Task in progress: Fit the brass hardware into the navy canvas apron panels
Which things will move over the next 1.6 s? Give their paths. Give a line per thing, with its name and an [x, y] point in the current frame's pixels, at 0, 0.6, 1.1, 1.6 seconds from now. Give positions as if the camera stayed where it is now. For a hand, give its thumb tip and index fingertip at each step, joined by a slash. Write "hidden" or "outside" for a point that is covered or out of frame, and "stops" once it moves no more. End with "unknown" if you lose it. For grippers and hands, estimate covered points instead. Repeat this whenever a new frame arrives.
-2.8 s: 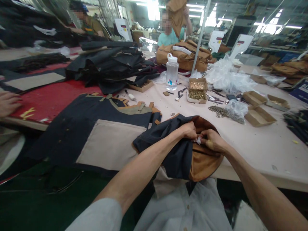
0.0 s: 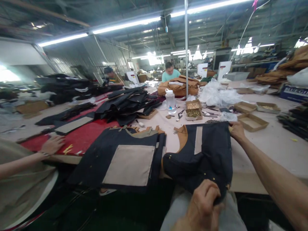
navy canvas apron panel with brown lining: [202, 155] [202, 157] [201, 158] [200, 145]
left hand: [225, 209]/[223, 201] [192, 176]/[190, 184] [192, 168]/[188, 165] [204, 146]/[203, 145]

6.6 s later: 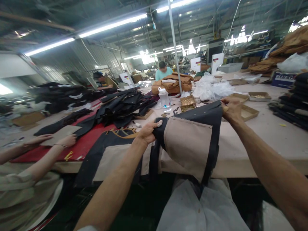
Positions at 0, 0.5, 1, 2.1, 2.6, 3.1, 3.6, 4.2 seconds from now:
navy canvas apron panel with olive lining: [193, 140] [194, 133] [185, 145] [184, 152] stops
left hand: [163, 123]/[164, 121] [165, 131]/[166, 128] [162, 137]/[161, 133] [201, 139]/[203, 133] [202, 141]/[204, 138] [203, 141]/[205, 141] [205, 141]/[204, 140] [204, 141]/[203, 137]
right hand: [219, 102]/[218, 102] [215, 105]/[213, 105] [210, 130]/[212, 134] [208, 130]/[210, 138] [213, 144]/[210, 140] [211, 143]/[210, 142] [211, 141]/[212, 143] [214, 140]/[215, 140]

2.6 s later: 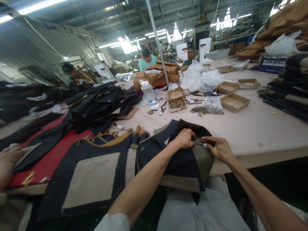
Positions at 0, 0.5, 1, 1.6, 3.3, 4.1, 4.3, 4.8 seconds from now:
left hand: [195, 143]/[197, 139] [196, 142]/[198, 142] [197, 141]/[197, 140] [197, 142]/[195, 137] [191, 139]/[191, 138] stops
right hand: [207, 145]/[203, 140] [205, 143]/[203, 142] [204, 141]/[206, 144] [207, 140]/[208, 139] [198, 115]/[198, 115] [200, 140]/[199, 140] stops

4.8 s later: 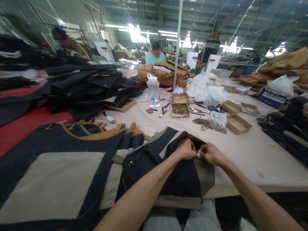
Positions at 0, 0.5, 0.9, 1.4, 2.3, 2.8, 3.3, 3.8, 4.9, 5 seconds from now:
right hand: [202, 156]/[200, 157] [201, 155]/[202, 156] [200, 154]/[202, 155] [201, 153]/[200, 151] [205, 160]/[201, 158] [210, 159]/[207, 158] [204, 128]/[205, 129] unknown

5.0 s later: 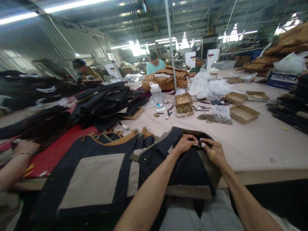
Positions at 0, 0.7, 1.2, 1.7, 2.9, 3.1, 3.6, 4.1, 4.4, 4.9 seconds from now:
left hand: [198, 143]/[198, 143] [196, 144]/[196, 145] [198, 145]/[199, 147] [202, 146]/[200, 148] stops
right hand: [204, 144]/[201, 140] [202, 146]/[199, 145] [202, 145]/[201, 143] [208, 149]/[205, 145] [210, 147]/[209, 146] [210, 148]/[208, 145] [210, 147]/[208, 144] [209, 147]/[207, 144] [210, 147]/[209, 144] [208, 147]/[207, 145]

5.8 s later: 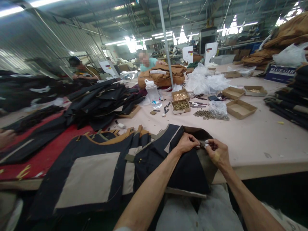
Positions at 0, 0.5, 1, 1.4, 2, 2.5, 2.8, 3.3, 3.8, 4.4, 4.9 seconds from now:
left hand: [201, 144]/[199, 144] [200, 145]/[198, 144] [200, 145]/[198, 145] [199, 145]/[198, 145] [201, 145]/[199, 145] [202, 145]/[200, 145] [201, 145]/[199, 144] [201, 144]/[199, 145] [200, 146]/[199, 145] [200, 145]/[199, 144] [193, 141]/[191, 140]
right hand: [207, 145]/[206, 142] [207, 145]/[206, 142] [205, 146]/[205, 143] [204, 146]/[204, 143] [204, 145]/[204, 142] [205, 146]/[205, 143] [206, 145]/[206, 143] [204, 147]/[203, 143] [201, 147]/[202, 146] [201, 145]/[201, 143] [198, 145]/[197, 142]

